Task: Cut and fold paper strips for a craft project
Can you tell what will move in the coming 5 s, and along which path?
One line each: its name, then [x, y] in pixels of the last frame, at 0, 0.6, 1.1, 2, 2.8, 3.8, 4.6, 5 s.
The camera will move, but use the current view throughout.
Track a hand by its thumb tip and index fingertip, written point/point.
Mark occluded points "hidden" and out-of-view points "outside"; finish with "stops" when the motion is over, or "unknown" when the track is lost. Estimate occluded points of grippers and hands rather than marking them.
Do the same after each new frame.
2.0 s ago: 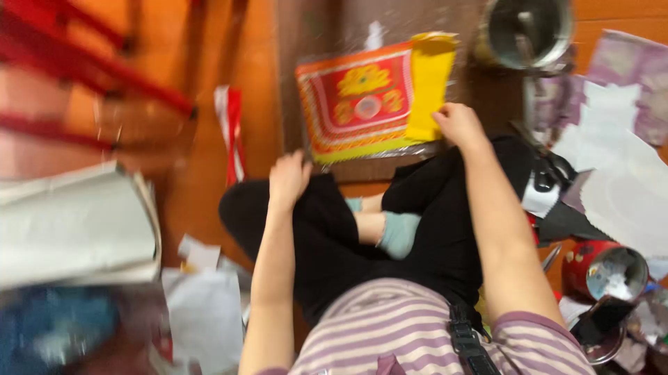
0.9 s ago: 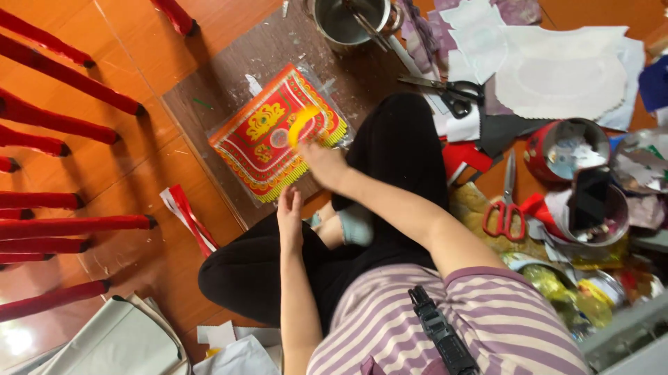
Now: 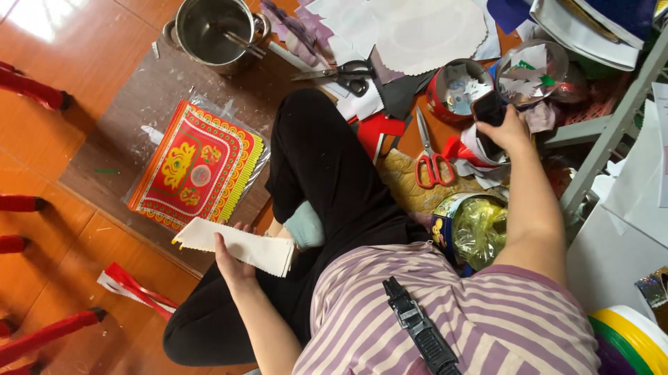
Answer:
yellow paper strip with white back: [236, 246] [240, 246] [239, 245] [240, 246] [239, 250] [238, 250] [270, 253] [270, 258]
smartphone: [491, 117] [491, 122] [492, 123] [493, 123] [494, 126] [492, 124] [476, 144] [476, 144]
left hand: [214, 232]/[222, 221] [221, 229]/[226, 220] [222, 229]/[227, 220] [227, 229]/[229, 221] [225, 231]/[225, 234] [213, 240]/[225, 223] [240, 259]/[299, 242] [261, 261]/[275, 235]
right hand: [475, 125]/[507, 103] [475, 133]/[502, 103] [477, 131]/[505, 105] [495, 160]/[505, 138] [511, 153]/[520, 133] [494, 143]/[514, 121] [254, 209]/[239, 204] [255, 230]/[243, 225]

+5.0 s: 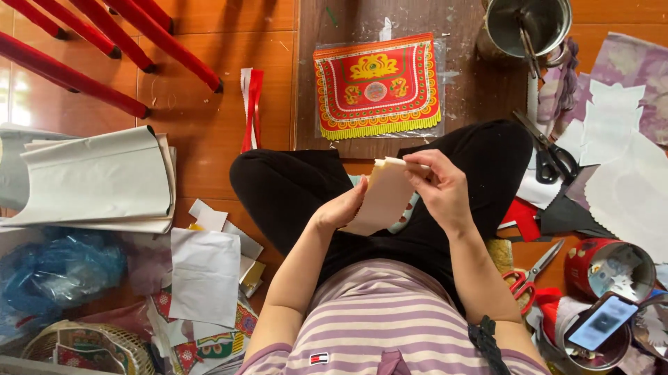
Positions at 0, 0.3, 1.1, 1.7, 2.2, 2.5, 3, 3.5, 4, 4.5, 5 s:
yellow paper strip with white back: [382, 196] [385, 195] [377, 197] [373, 195] [361, 193] [371, 194] [375, 191] [391, 156] [386, 162] [377, 196] [372, 217]
left hand: [376, 190]/[394, 186] [372, 187]/[382, 183] [391, 197]/[402, 192] [386, 202]/[398, 175] [387, 198]/[401, 194] [381, 193]/[392, 202] [390, 198]/[387, 208] [329, 162]/[327, 140] [321, 165]/[319, 143] [304, 216]/[315, 213] [302, 214]/[319, 204]
right hand: [404, 170]/[405, 158] [398, 172]/[400, 155] [388, 176]/[386, 163] [390, 174]/[391, 167] [381, 197]/[384, 192] [381, 187]/[379, 187] [382, 195]/[370, 188] [453, 151]/[449, 161] [441, 154]/[439, 165] [437, 185]/[432, 178] [425, 198]/[417, 205]

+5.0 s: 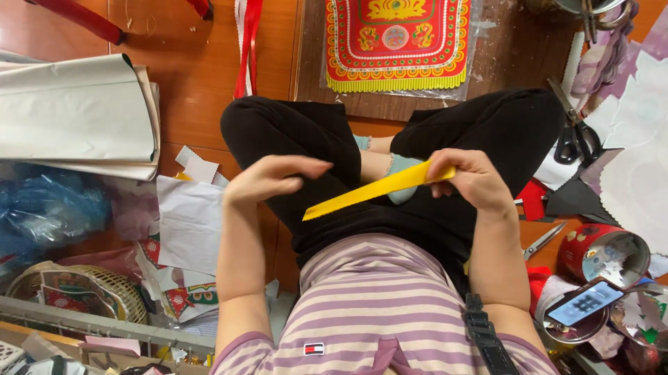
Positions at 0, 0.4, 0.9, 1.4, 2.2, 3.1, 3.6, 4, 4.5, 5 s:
yellow paper strip with white back: [379, 189] [371, 180] [377, 178] [376, 179] [379, 183] [413, 141] [441, 118] [371, 106] [344, 142] [349, 140]
black scissors: [573, 128] [573, 128] [573, 128] [573, 128] [573, 128] [573, 128] [573, 128] [573, 128] [567, 125] [557, 122]
left hand: [305, 183]/[324, 171] [383, 183]/[382, 187] [388, 167]/[389, 170] [381, 160]/[385, 174] [388, 161]/[392, 175] [387, 159]/[393, 173] [380, 169]/[387, 179] [409, 135]/[366, 79] [342, 98]/[330, 78] [341, 87]/[344, 86]
right hand: [440, 173]/[431, 181] [428, 149]/[419, 126] [379, 151]/[379, 149] [381, 152]/[384, 153] [389, 144]/[393, 143] [395, 137]/[399, 140] [399, 131]/[399, 134] [377, 154]/[380, 136] [568, 150]/[588, 131] [524, 159]/[560, 124]

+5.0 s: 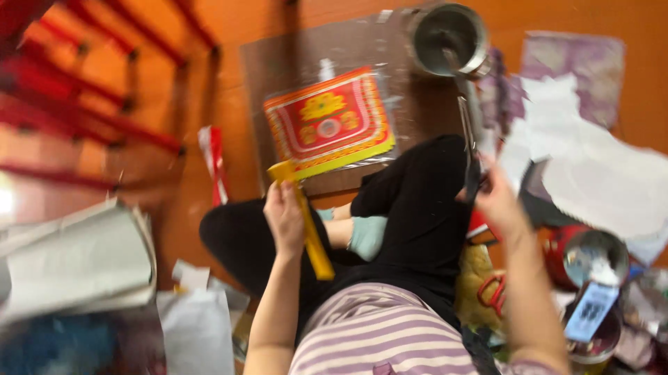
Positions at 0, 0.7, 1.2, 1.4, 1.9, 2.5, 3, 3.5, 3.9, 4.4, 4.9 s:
yellow paper strip with white back: [305, 221] [282, 223] [282, 229] [273, 225] [281, 219] [267, 212] [262, 210] [272, 202] [268, 203] [268, 212] [271, 210]
black scissors: [471, 156] [312, 240] [309, 239] [308, 249] [307, 241] [305, 247] [302, 251] [306, 245] [303, 251] [304, 254] [304, 258]
left hand: [284, 183]/[289, 180] [261, 209]/[277, 218] [260, 211]/[276, 221] [255, 211]/[270, 223] [263, 216]/[278, 227] [251, 218]/[270, 230] [246, 217]/[268, 227] [261, 216]/[278, 228] [256, 214]/[275, 227] stops
right hand: [458, 193]/[476, 157] [308, 268]/[307, 224] [306, 267]/[302, 224] [305, 281]/[301, 223] [304, 266]/[298, 224] [303, 270]/[301, 232] [302, 274]/[299, 231] [306, 271]/[300, 223] [303, 271]/[298, 234] [302, 273]/[300, 232] [306, 280]/[302, 233]

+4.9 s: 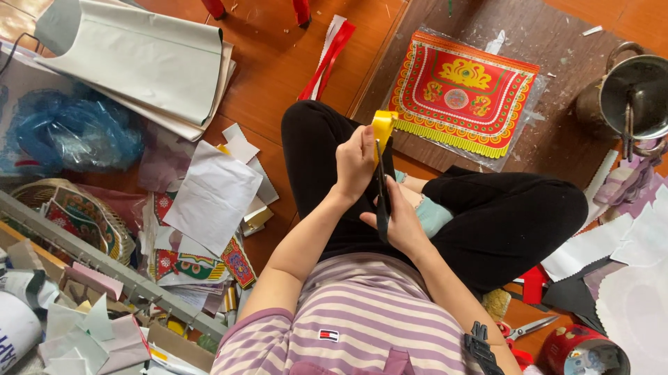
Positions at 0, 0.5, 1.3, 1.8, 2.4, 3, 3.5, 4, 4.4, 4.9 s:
yellow paper strip with white back: [381, 133] [390, 121] [284, 63] stops
black scissors: [382, 196] [397, 189] [569, 124] [557, 118] [544, 111] [561, 128] stops
white paper sheet: [213, 197] [213, 197] [213, 197] [213, 197] [203, 193] [206, 170] [457, 80] [464, 68] [457, 65] [465, 73]
left hand: [369, 128]/[371, 149] [399, 102]/[401, 89] [306, 79]/[311, 83] [273, 162]/[268, 156] [250, 182]/[236, 168] [203, 153]/[209, 156] [416, 130]/[428, 131] [405, 95]/[411, 88] [406, 93]/[415, 84] [405, 97]/[422, 86]
right hand: [360, 215]/[381, 174] [378, 206]/[396, 172] [542, 142]/[568, 127] unknown

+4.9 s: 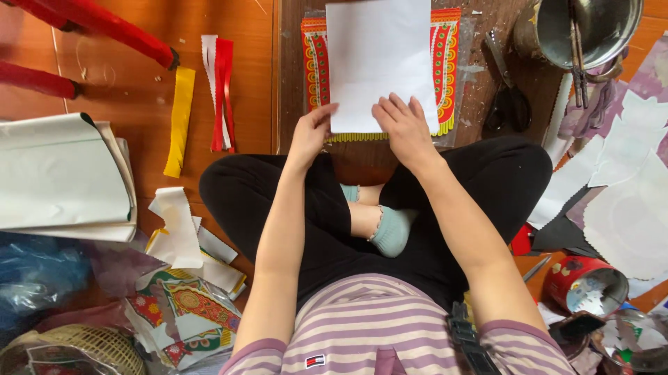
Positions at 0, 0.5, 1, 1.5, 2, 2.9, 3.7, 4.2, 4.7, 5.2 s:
white paper sheet: [381, 67] [380, 82] [374, 84] [370, 87] [367, 88] [368, 86] [375, 89] stops
left hand: [325, 125]/[338, 105] [343, 135]/[349, 125] [333, 103]/[330, 108] [327, 101]/[326, 113] [327, 101]/[326, 109] [369, 115]/[362, 87] [370, 124]/[372, 92] [372, 125]/[372, 91] [336, 129]/[333, 123] [344, 127]/[340, 127]
right hand: [387, 120]/[373, 109] [407, 132]/[393, 131] [418, 88]/[418, 81] [414, 91]/[416, 69] [411, 87]/[406, 71] [411, 87]/[407, 72] [382, 136]/[370, 118] [395, 138]/[379, 116] [380, 139]/[356, 128] [384, 140]/[354, 127]

